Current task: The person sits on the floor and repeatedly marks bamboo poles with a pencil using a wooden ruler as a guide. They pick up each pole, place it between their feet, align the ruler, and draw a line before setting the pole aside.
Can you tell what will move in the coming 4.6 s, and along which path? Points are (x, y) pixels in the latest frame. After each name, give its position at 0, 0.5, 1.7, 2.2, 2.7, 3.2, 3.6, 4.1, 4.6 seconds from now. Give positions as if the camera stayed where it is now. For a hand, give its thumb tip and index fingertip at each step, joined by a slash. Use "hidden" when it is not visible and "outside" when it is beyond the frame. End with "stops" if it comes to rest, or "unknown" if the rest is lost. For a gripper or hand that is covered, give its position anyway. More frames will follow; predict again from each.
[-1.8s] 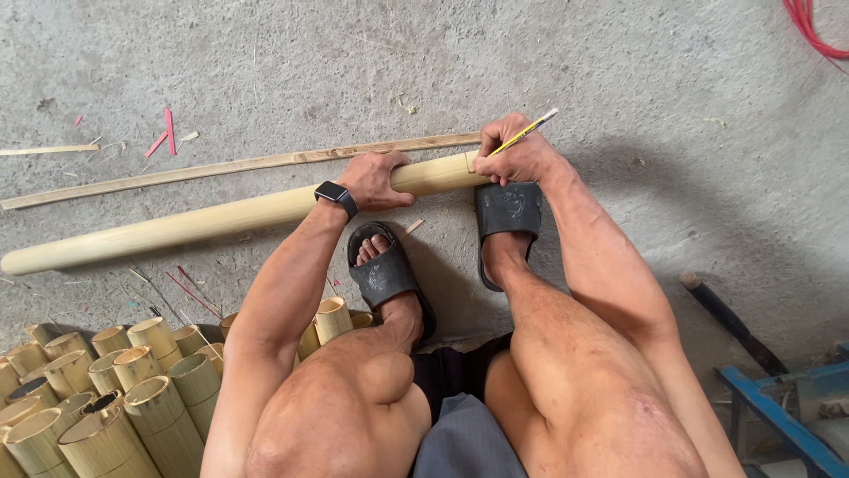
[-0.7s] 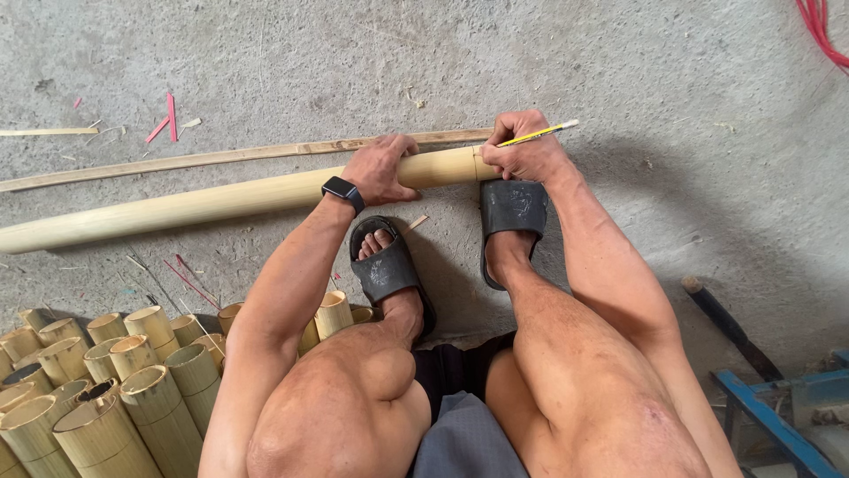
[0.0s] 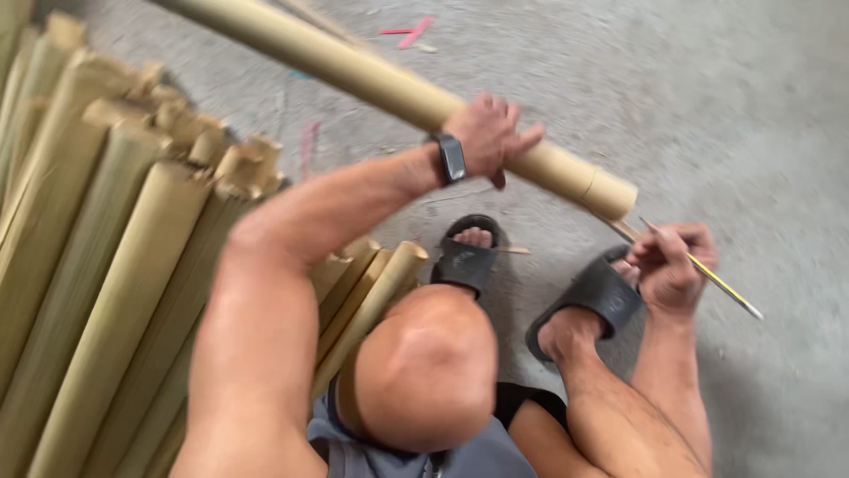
pale bamboo pole: (371, 80) outside hidden hidden hidden hidden hidden hidden hidden
split bamboo pole: hidden hidden hidden outside outside (843, 23) (686, 208) (676, 243) (681, 247)
long thin wooden ruler: (338, 33) (338, 33) (338, 33) (338, 33) (338, 33) (338, 33) (338, 33) (338, 33) (611, 89)
yellow pencil: (703, 268) (673, 280) (656, 274) (648, 316) (659, 306) (741, 243) (665, 133) (607, 143) (763, 162)
left hand: (493, 186)/(527, 125) (93, 158)/(27, 111) (802, 39)/outside outside (840, 62)/(799, 94) (566, 111)/(592, 46) (495, 119)/(537, 92) (506, 143)/(555, 114) (521, 134)/(552, 105)
right hand: (666, 233)/(666, 242) (627, 248)/(632, 256) (655, 255)/(644, 247) (648, 297)/(636, 289) (656, 290)/(640, 286) (730, 240)/(721, 233) (670, 151)/(687, 147) (627, 167)/(628, 150) (759, 205)/(768, 180)

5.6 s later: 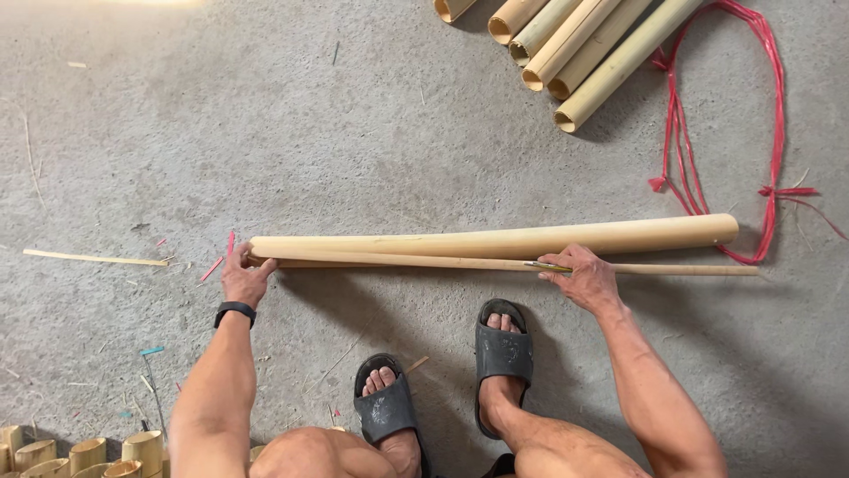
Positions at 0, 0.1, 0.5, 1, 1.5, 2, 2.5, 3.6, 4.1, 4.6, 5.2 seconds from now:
split bamboo pole: (494, 244) (495, 244) (498, 260) (477, 260) (477, 264) (438, 282) (312, 296) (297, 309) (295, 311) (303, 307) (300, 317)
long thin wooden ruler: (504, 264) (501, 261) (498, 248) (483, 251) (483, 254) (450, 271) (327, 285) (287, 311) (287, 311) (279, 291) (315, 262)
yellow pencil: (549, 266) (544, 264) (537, 249) (527, 267) (521, 272) (461, 303) (554, 281) (521, 312) (512, 310) (524, 323) (513, 315)
left hand: (279, 258)/(249, 242) (277, 256)/(248, 243) (268, 258)/(248, 254) (260, 268)/(238, 267) (257, 270)/(235, 270) (412, 307)/(414, 251) (296, 317)/(306, 286) (269, 338)/(282, 301) (270, 339)/(283, 303) (300, 295)/(296, 288) (415, 349)/(421, 318)
right hand: (541, 279)/(542, 258) (539, 275)/(539, 255) (534, 259)/(536, 242) (530, 259)/(530, 245) (527, 277)/(526, 242) (472, 280)/(472, 264) (533, 269)/(512, 279) (481, 314)/(488, 315) (478, 316)/(488, 317) (483, 320)/(487, 320) (476, 316)/(483, 318)

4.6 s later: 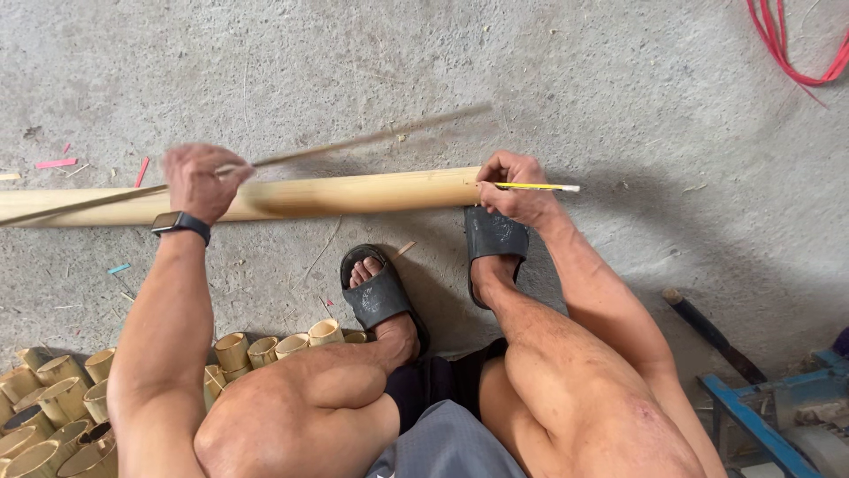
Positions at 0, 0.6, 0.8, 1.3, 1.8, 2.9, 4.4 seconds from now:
split bamboo pole: (245, 200) (252, 205) (252, 206) (252, 207) (252, 206) (250, 200) (258, 187)
long thin wooden ruler: (219, 171) (249, 129) stops
yellow pencil: (531, 186) (518, 172) (519, 173) (520, 173) (517, 172) (518, 166) (520, 139)
left hand: (252, 169)/(244, 160) (402, 217)/(404, 182) (402, 216)/(405, 179) (401, 216)/(405, 180) (401, 215)/(406, 176) (404, 208)/(404, 172) (403, 187)/(404, 150)
right hand: (479, 186)/(484, 184) (470, 178)/(480, 179) (470, 177)/(479, 180) (469, 177)/(479, 180) (474, 187)/(481, 187) (473, 179)/(483, 183) (473, 151)/(483, 153)

